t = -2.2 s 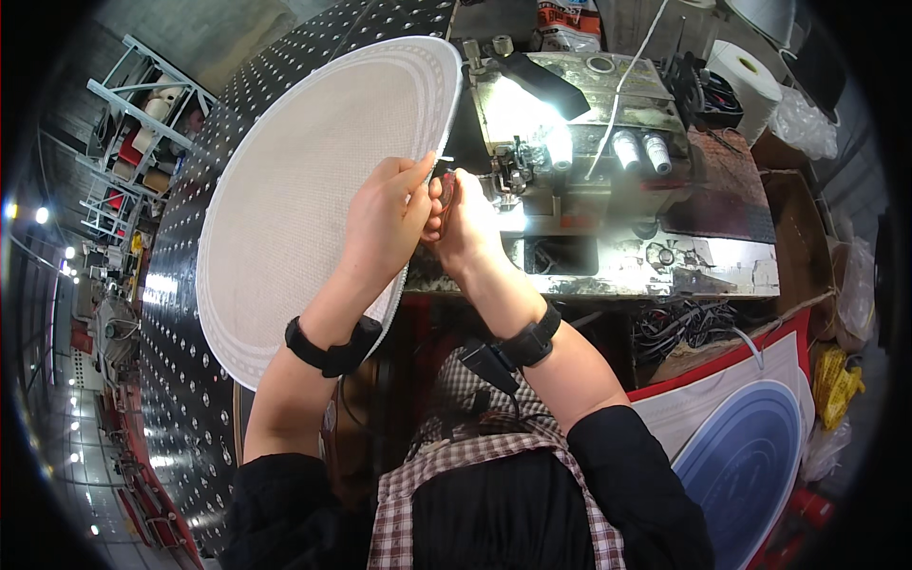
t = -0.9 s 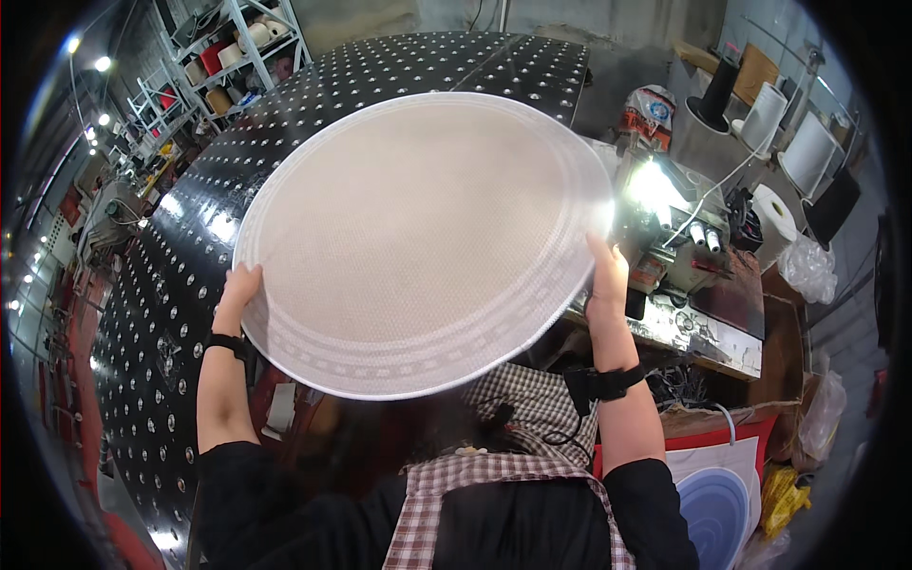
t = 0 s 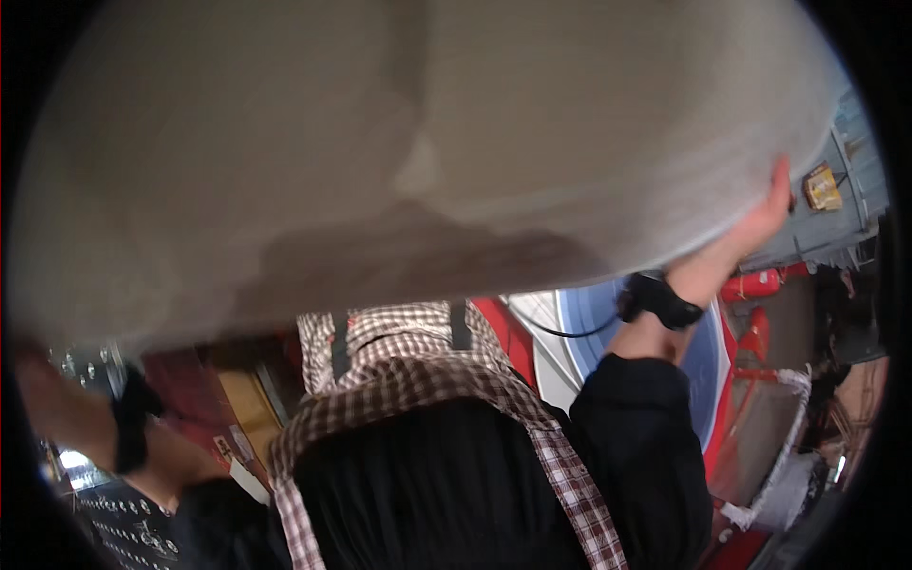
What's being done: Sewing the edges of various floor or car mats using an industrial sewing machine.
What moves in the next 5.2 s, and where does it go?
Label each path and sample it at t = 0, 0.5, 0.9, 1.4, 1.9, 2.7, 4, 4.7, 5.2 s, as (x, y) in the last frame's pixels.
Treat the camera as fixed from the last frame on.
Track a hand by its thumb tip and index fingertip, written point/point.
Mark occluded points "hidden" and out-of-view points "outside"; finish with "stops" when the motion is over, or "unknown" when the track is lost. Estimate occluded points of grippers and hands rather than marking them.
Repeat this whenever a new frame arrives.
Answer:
round beige mat: (420, 157) (707, 307) (689, 306) stops
long white trim strip: hidden (329, 196) (317, 193) (329, 153) (613, 28) outside hidden hidden hidden
left hand: (28, 271)/(30, 230) (177, 188)/(177, 143) (179, 338)/(166, 317) (183, 387)/(169, 369) (178, 406)/(166, 391) (100, 238)/(100, 236) outside outside outside
right hand: (785, 165)/(757, 127) (664, 402)/(670, 403) (382, 217)/(374, 206) (428, 167)/(435, 164) outside (570, 48)/(567, 41) outside outside outside

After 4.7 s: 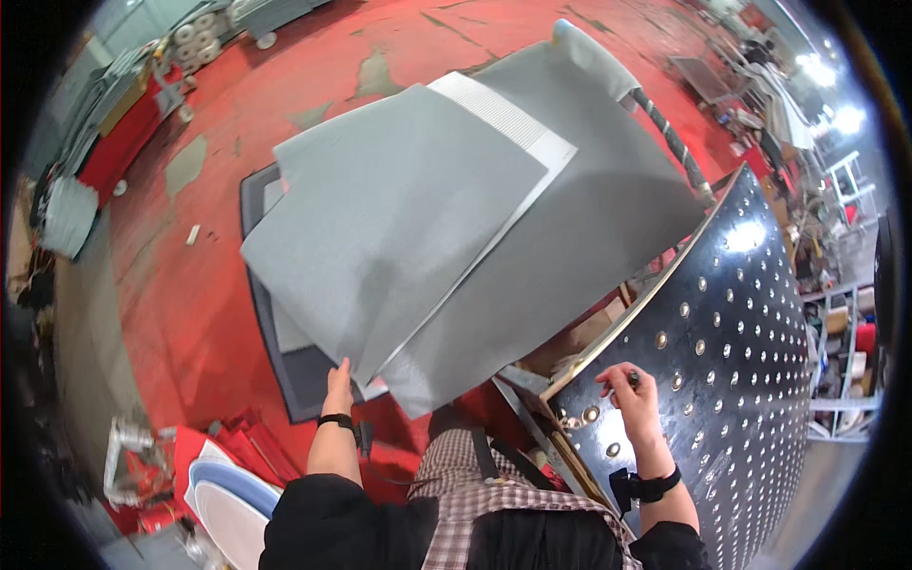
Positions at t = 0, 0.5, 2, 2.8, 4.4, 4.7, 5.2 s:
small thread snips: (627, 382) (533, 303) hidden outside outside outside outside
white striped mat with grey backing: (399, 221) (400, 212) (779, 475) (690, 546) (685, 520) (663, 541) (625, 554)
left hand: (347, 359)/(346, 363) (328, 336)/(329, 342) (762, 416)/(771, 388) outside (675, 527)/(686, 513) (669, 549)/(664, 546) (644, 542)/(651, 529)
right hand: (612, 371)/(603, 381) (518, 294)/(513, 309) outside outside outside outside outside

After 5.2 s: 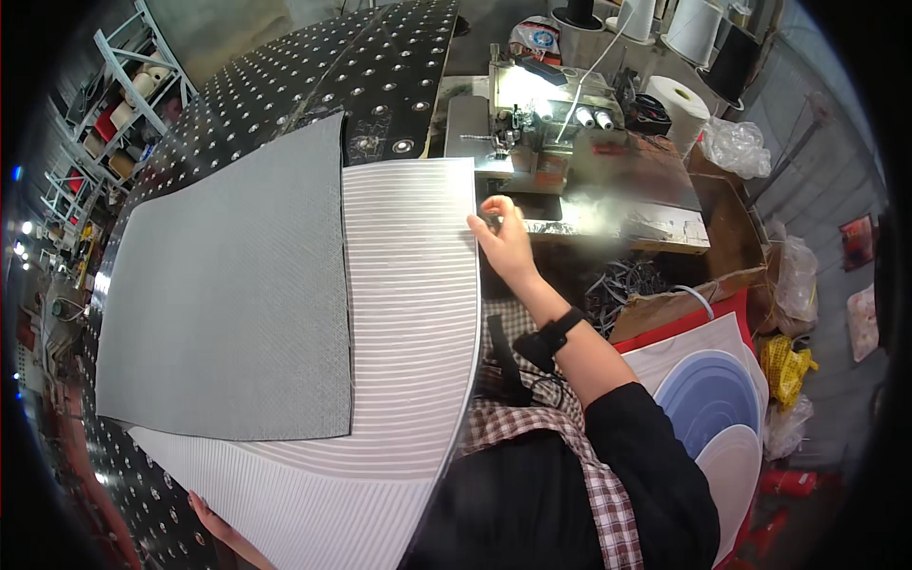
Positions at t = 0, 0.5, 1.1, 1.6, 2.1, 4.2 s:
small thread snips: (497, 221) (518, 211) (526, 188) (521, 221) (521, 225) hidden
white striped mat with grey backing: (299, 328) (321, 314) (322, 288) (338, 246) (349, 196) (266, 291)
left hand: (199, 498)/(199, 477) (231, 497)/(207, 471) (215, 458)/(220, 437) (213, 373)/(228, 359) (218, 299)/(232, 290) (262, 440)/(256, 431)
right hand: (472, 215)/(485, 202) (494, 214)/(498, 192) (498, 191)/(502, 172) (494, 226)/(497, 194) (493, 232)/(498, 191) (325, 368)/(321, 363)

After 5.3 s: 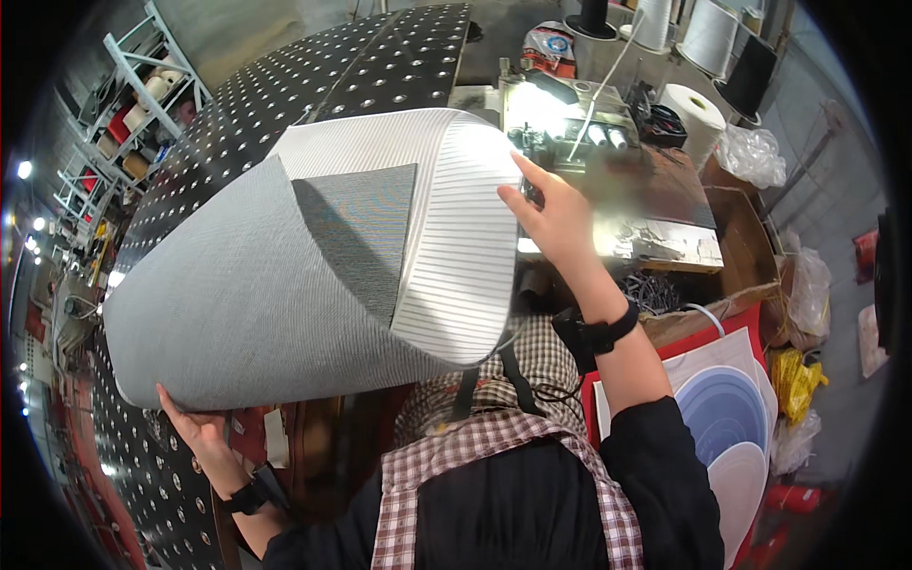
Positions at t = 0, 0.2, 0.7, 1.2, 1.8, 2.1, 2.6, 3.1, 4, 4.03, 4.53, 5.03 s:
small thread snips: (530, 191) (527, 213) (518, 279) (527, 284) (528, 241) (527, 226) (534, 232) (463, 128) (540, 344) (535, 337) (536, 284) (534, 202)
white striped mat with grey backing: (321, 271) (321, 289) (323, 341) (326, 347) (338, 314) (347, 269) (342, 216) (313, 208) (345, 339) (347, 339) (352, 336) (360, 288)
left hand: (156, 386)/(176, 370) (159, 440)/(163, 405) (205, 534)/(171, 493) (204, 525)/(168, 489) (183, 484)/(183, 453) (184, 423)/(200, 404) (194, 340)/(210, 332) (213, 332)/(225, 309) (155, 493)/(156, 454) (157, 492)/(159, 454) (174, 481)/(181, 446) (185, 427)/(198, 398)
right hand: (506, 191)/(518, 165) (503, 209)/(514, 175) (491, 281)/(502, 237) (502, 283)/(510, 247) (503, 243)/(510, 212) (505, 229)/(514, 197) (509, 237)/(507, 217) (431, 148)/(439, 158) (510, 370)/(499, 346) (508, 351)/(500, 324) (508, 293)/(503, 264) (509, 212)/(511, 188)

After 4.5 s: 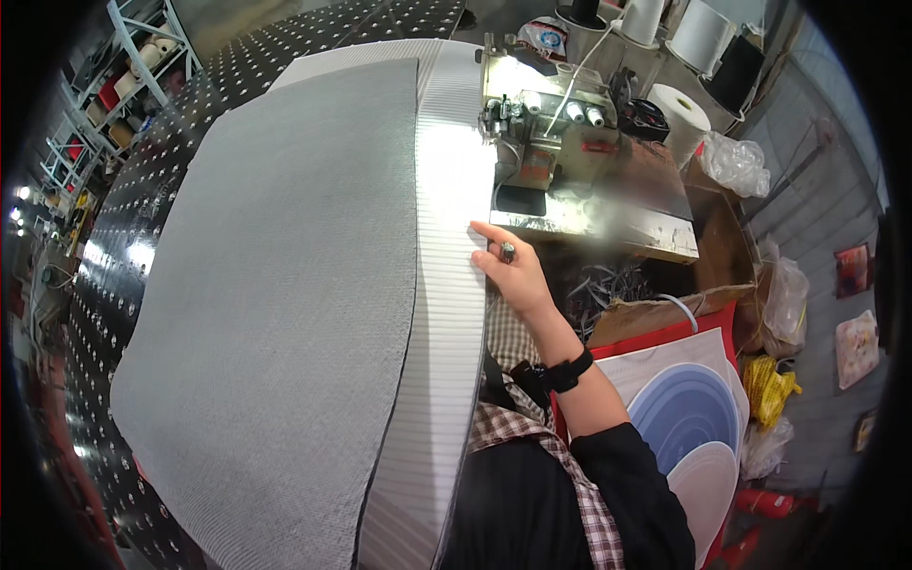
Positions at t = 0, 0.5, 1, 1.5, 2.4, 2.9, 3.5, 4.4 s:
small thread snips: (504, 252) (507, 174) (511, 256) (507, 182) (474, 117) (544, 385) (483, 356) (505, 203)
white striped mat with grey backing: (314, 292) (326, 246) (338, 188) (347, 134) (290, 149) (303, 272) (311, 261) (329, 155)
left hand: (131, 443)/(140, 407) (145, 387)/(160, 358) (159, 302)/(188, 287) (179, 242)/(169, 253) (94, 243)/(100, 235) (127, 462)/(149, 425) (134, 427)/(148, 400) (141, 284)/(163, 275)
right hand: (475, 259)/(472, 230) (482, 181)/(486, 159) (477, 262)/(478, 222) (485, 175)/(489, 175) (436, 129)/(447, 124) (485, 416)/(465, 399) (456, 361)/(460, 317) (487, 191)/(499, 183)

